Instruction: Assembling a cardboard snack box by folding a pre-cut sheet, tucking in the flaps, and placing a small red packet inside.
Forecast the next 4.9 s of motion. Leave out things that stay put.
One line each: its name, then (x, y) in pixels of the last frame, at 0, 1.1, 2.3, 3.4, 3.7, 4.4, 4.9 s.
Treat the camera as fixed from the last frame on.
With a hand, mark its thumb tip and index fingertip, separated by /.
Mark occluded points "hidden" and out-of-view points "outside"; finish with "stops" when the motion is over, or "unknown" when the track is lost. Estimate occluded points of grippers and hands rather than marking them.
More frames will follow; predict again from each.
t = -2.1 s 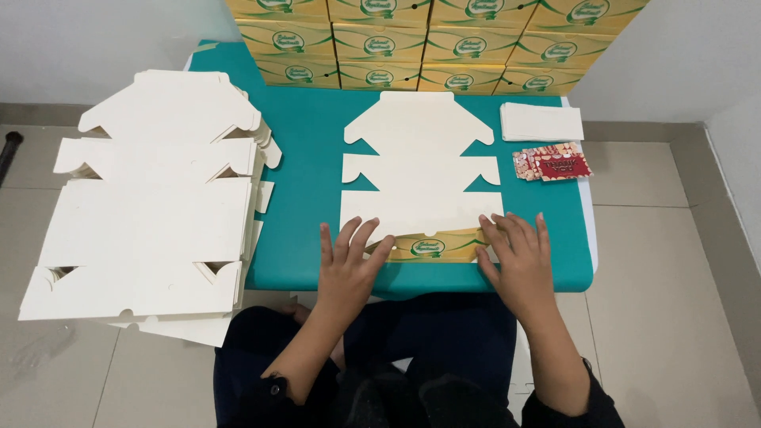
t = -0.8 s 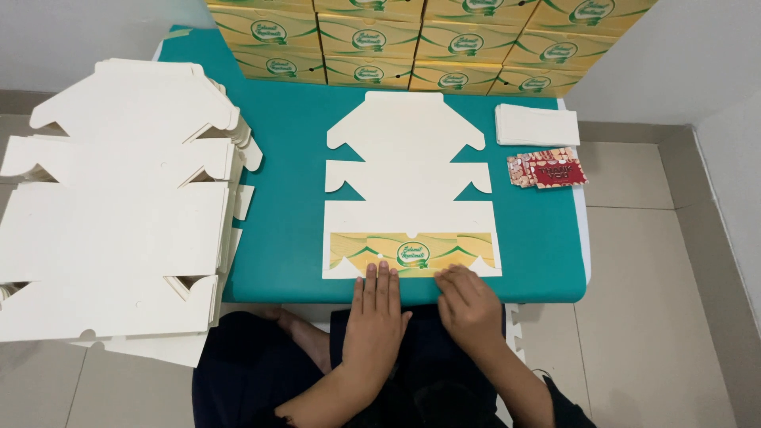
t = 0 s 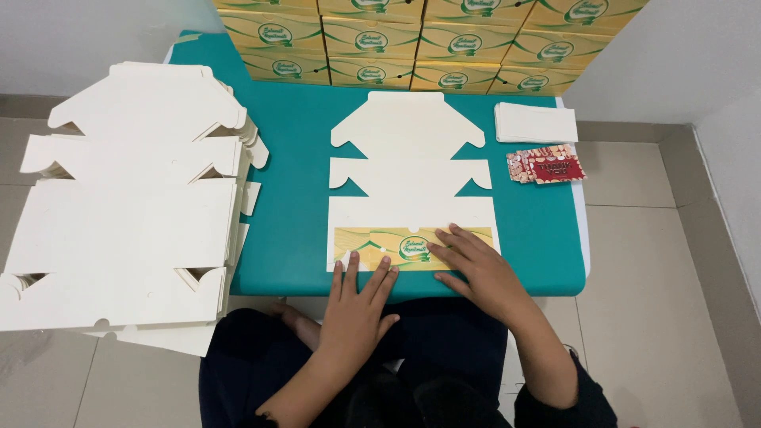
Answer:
yellow and white pre-cut cardboard box sheet: (410, 187) (408, 210) (413, 214) (411, 215) (411, 215) (416, 216) (428, 229)
left hand: (398, 317)/(393, 265) (431, 310)/(405, 254) (406, 296)/(376, 245) (411, 317)/(400, 259) (407, 314)/(394, 258) (358, 266)/(328, 235) (356, 272)/(332, 242)
right hand: (435, 277)/(430, 245) (419, 213)/(426, 184) (453, 268)/(442, 259) (413, 282)/(409, 267) (450, 275)/(446, 262) (463, 269)/(494, 234) (485, 277)/(531, 240)

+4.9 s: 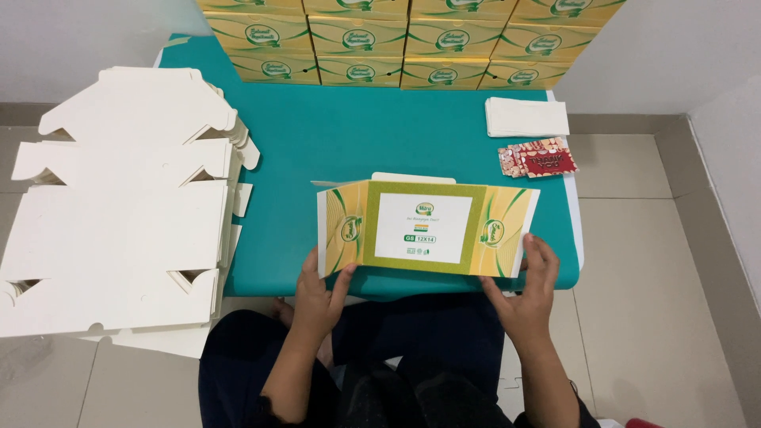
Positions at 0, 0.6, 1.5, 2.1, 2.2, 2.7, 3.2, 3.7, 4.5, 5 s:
yellow and white pre-cut cardboard box sheet: (422, 226) (408, 199) (409, 201) (410, 202) (410, 201) (410, 201) (410, 196) (389, 197) (400, 214) (389, 215)
left hand: (351, 271)/(325, 242) (377, 238)/(344, 205) (414, 304)/(400, 259) (393, 296)/(369, 259) (383, 299)/(354, 262) (387, 301)/(371, 258) (380, 308)/(367, 261) (317, 266)/(302, 239) (304, 292)/(308, 269) (288, 253)/(273, 247)
right hand: (480, 273)/(525, 235) (426, 264)/(418, 249) (459, 271)/(456, 261) (414, 279)/(410, 263) (414, 277)/(410, 262) (467, 275)/(464, 263) (491, 190)/(491, 174) (430, 258)/(408, 246) (371, 298)/(365, 264) (317, 303)/(304, 272)

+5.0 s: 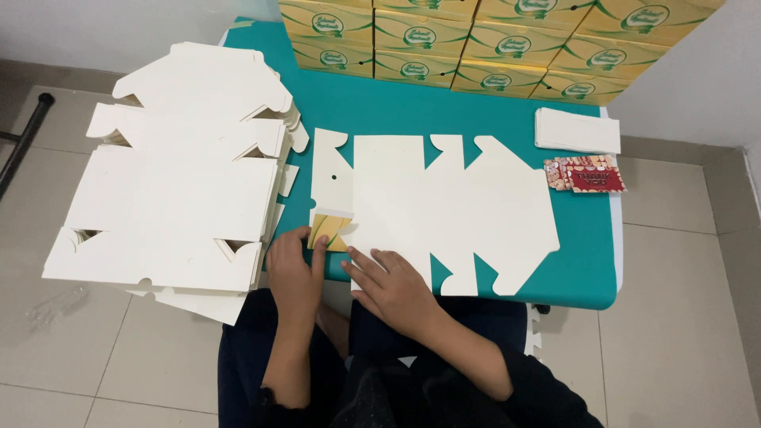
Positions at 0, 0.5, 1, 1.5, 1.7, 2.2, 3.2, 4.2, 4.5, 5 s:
left hand: (326, 239)/(311, 231) (331, 282)/(329, 246) (340, 287)/(335, 244) (336, 292)/(342, 247) (345, 293)/(341, 252) (353, 293)/(354, 247) (354, 290)/(351, 249) (429, 308)/(427, 257) (431, 307)/(437, 255) (433, 304)/(440, 256)
right hand: (350, 290)/(341, 258) (342, 284)/(340, 255) (344, 284)/(348, 265) (417, 297)/(403, 267) (413, 263)/(414, 247) (412, 247)/(424, 215) (417, 288)/(418, 264) (466, 263)/(475, 244) (463, 261)/(476, 234) (451, 289)/(453, 263)

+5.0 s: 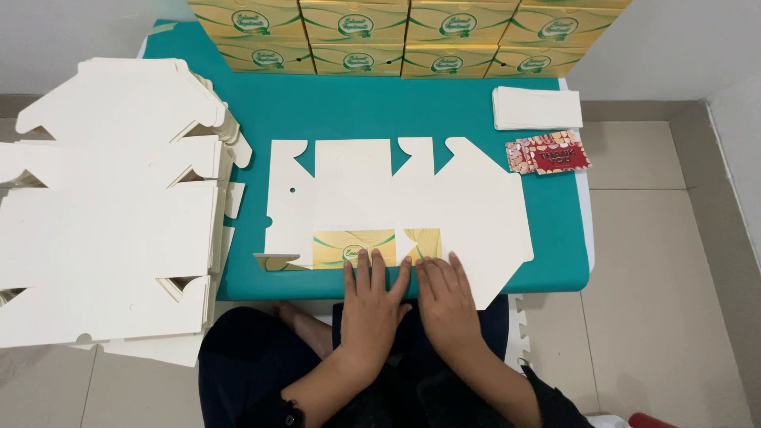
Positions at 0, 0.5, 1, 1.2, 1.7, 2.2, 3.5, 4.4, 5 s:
yellow and white pre-cut cardboard box sheet: (396, 214) (397, 215) (394, 215) (396, 219) (393, 213) (392, 212) (410, 224) (416, 205) (421, 202)
left hand: (406, 305)/(405, 256) (410, 308)/(401, 256) (442, 322)/(438, 260) (442, 326)/(437, 268) (447, 318)/(441, 266) (449, 316)/(439, 267) (406, 323)/(392, 297) (353, 312)/(356, 308) (359, 310)/(361, 307)
right hand: (419, 291)/(418, 263) (433, 286)/(428, 268) (467, 316)/(468, 273) (478, 311)/(469, 284) (472, 265)/(477, 248) (494, 281)/(490, 270) (467, 354)/(466, 346) (379, 320)/(375, 304) (445, 311)/(437, 294)

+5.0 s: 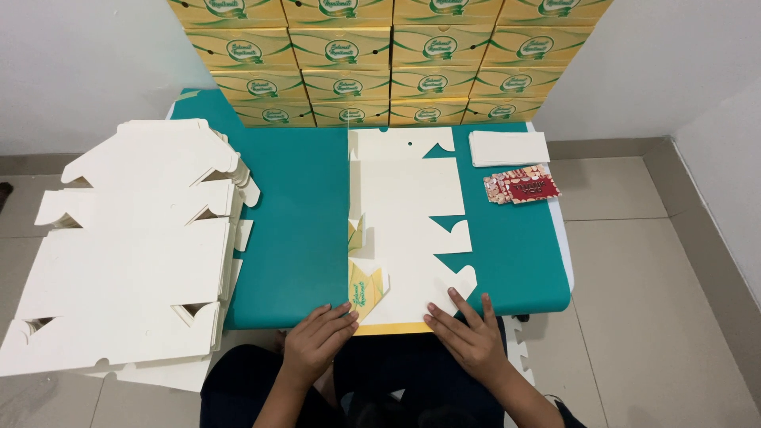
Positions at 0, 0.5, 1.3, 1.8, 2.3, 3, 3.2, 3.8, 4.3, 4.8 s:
yellow and white pre-cut cardboard box sheet: (407, 229) (371, 246) (367, 248) (376, 258) (390, 268) (392, 260) (395, 260) (390, 265) (395, 264) (399, 258)
left hand: (354, 331)/(355, 328) (285, 338)/(278, 325) (269, 328)/(247, 299) (270, 336)/(274, 316) (276, 298)/(269, 280) (305, 315)/(278, 287) (304, 316)/(277, 288) (327, 321)/(309, 285) (345, 327)/(321, 281) (357, 321)/(323, 280)
right hand: (435, 331)/(426, 314) (414, 338)/(406, 328) (298, 307)/(290, 290) (300, 330)/(293, 319) (304, 282)/(294, 268) (308, 276)/(308, 248) (309, 280)/(310, 248) (344, 317)/(334, 291) (355, 336)/(346, 296) (369, 281)/(380, 248)

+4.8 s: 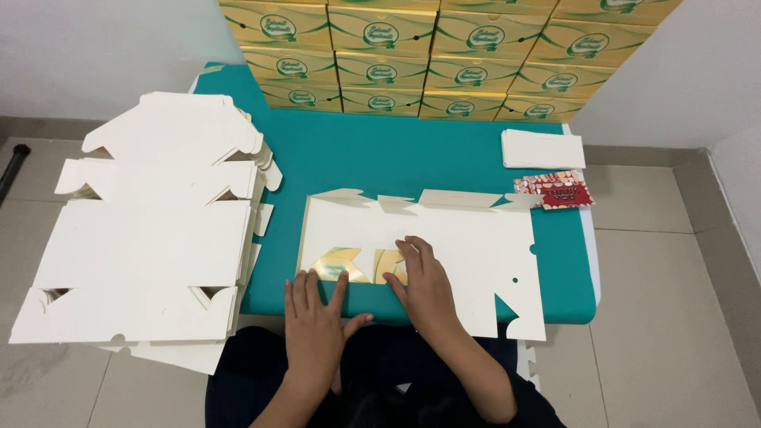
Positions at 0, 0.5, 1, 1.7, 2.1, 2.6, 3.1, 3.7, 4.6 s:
yellow and white pre-cut cardboard box sheet: (421, 253) (411, 249) (411, 238) (415, 240) (420, 236) (417, 237) (413, 236) (415, 235) (407, 197)
left hand: (373, 316)/(340, 272) (393, 325)/(363, 279) (402, 337)/(391, 272) (398, 333)/(393, 272) (435, 350)/(408, 303) (502, 350)/(492, 280) (504, 344)/(492, 278) (506, 343)/(492, 278) (431, 233)/(433, 223)
right hand: (388, 276)/(401, 243) (393, 324)/(397, 284) (472, 278)/(489, 245) (478, 303)/(476, 283) (477, 298)/(477, 280) (519, 333)/(509, 293) (517, 283)/(544, 257) (527, 298)/(529, 281) (498, 243)/(501, 241)

